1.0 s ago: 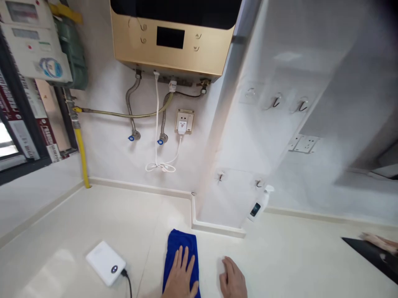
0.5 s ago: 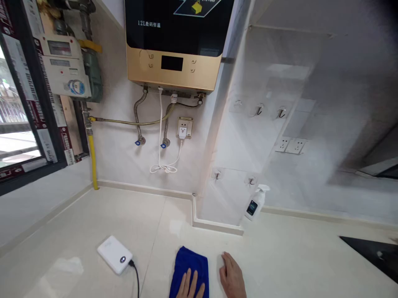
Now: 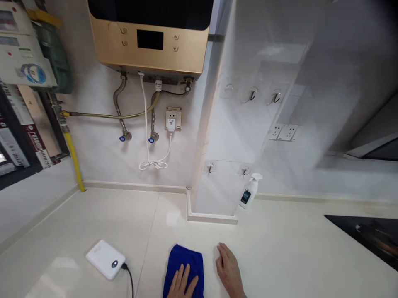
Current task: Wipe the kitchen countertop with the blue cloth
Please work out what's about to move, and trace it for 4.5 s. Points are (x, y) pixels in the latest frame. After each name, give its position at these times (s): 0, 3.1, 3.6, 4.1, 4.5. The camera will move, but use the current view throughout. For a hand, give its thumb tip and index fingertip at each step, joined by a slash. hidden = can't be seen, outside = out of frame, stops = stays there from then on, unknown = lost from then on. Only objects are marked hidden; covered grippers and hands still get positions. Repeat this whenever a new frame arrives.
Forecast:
blue cloth: (184, 274) (143, 201) (162, 212) (177, 237) (188, 261)
left hand: outside/(197, 276) (151, 197)/(145, 192) (169, 210)/(169, 201) (184, 241)/(186, 226) (196, 280)/(199, 257)

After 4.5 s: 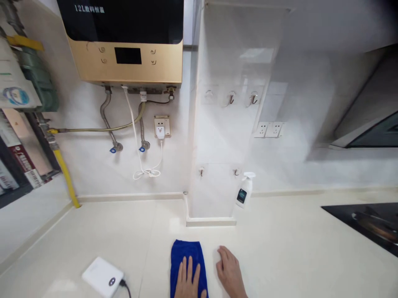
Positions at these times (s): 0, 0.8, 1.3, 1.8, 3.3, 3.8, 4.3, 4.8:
blue cloth: (188, 271) (195, 282) (229, 290) (255, 289) (184, 253) (202, 279) outside outside
left hand: (199, 290)/(199, 265) (171, 286)/(168, 265) (180, 289)/(176, 268) (181, 290)/(177, 266) (180, 286)/(173, 264) (178, 283)/(171, 263) (180, 282)/(174, 265) (181, 283)/(175, 266)
right hand: (221, 262)/(218, 247) (185, 295)/(181, 274) outside/(217, 284) (256, 286)/(251, 265) (178, 253)/(171, 234) (198, 274)/(190, 253) outside/(250, 288) outside/(307, 296)

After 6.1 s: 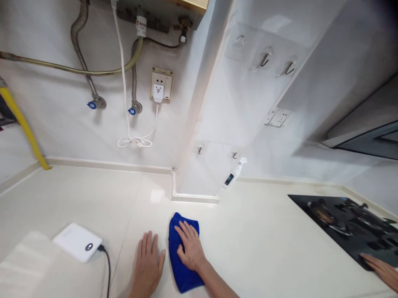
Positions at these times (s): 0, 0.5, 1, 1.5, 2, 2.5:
blue cloth: (185, 252) (189, 227) (200, 226) (214, 228) hidden hidden
right hand: (182, 249)/(175, 227) (186, 223)/(180, 209) (197, 220)/(191, 208) (211, 226)/(212, 215) unknown

